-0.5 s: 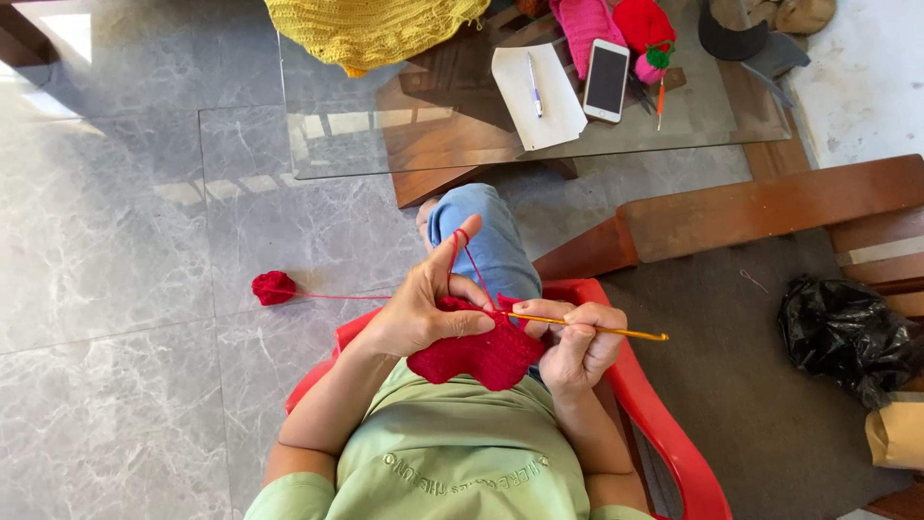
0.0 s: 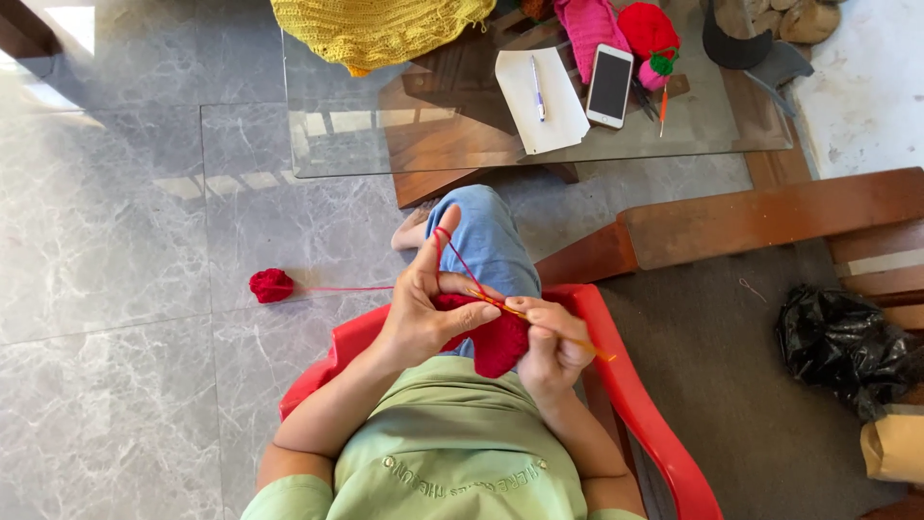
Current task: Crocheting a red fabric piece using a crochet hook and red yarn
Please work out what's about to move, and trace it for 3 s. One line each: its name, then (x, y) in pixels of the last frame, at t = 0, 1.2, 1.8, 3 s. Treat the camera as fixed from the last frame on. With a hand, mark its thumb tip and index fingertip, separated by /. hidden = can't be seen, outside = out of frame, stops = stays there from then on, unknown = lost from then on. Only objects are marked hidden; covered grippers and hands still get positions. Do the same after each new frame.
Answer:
orange crochet hook: (546, 326) (580, 326) (560, 300) (570, 292)
red crocheted fabric piece: (488, 337) (474, 337) (497, 317) (496, 322)
left hand: (495, 314)/(454, 211) (479, 324)/(495, 242) (499, 313)/(490, 229) (488, 299)/(497, 251)
right hand: (543, 326)/(535, 320) (593, 331)/(571, 323) (568, 301)/(553, 298) (586, 291)/(569, 291)

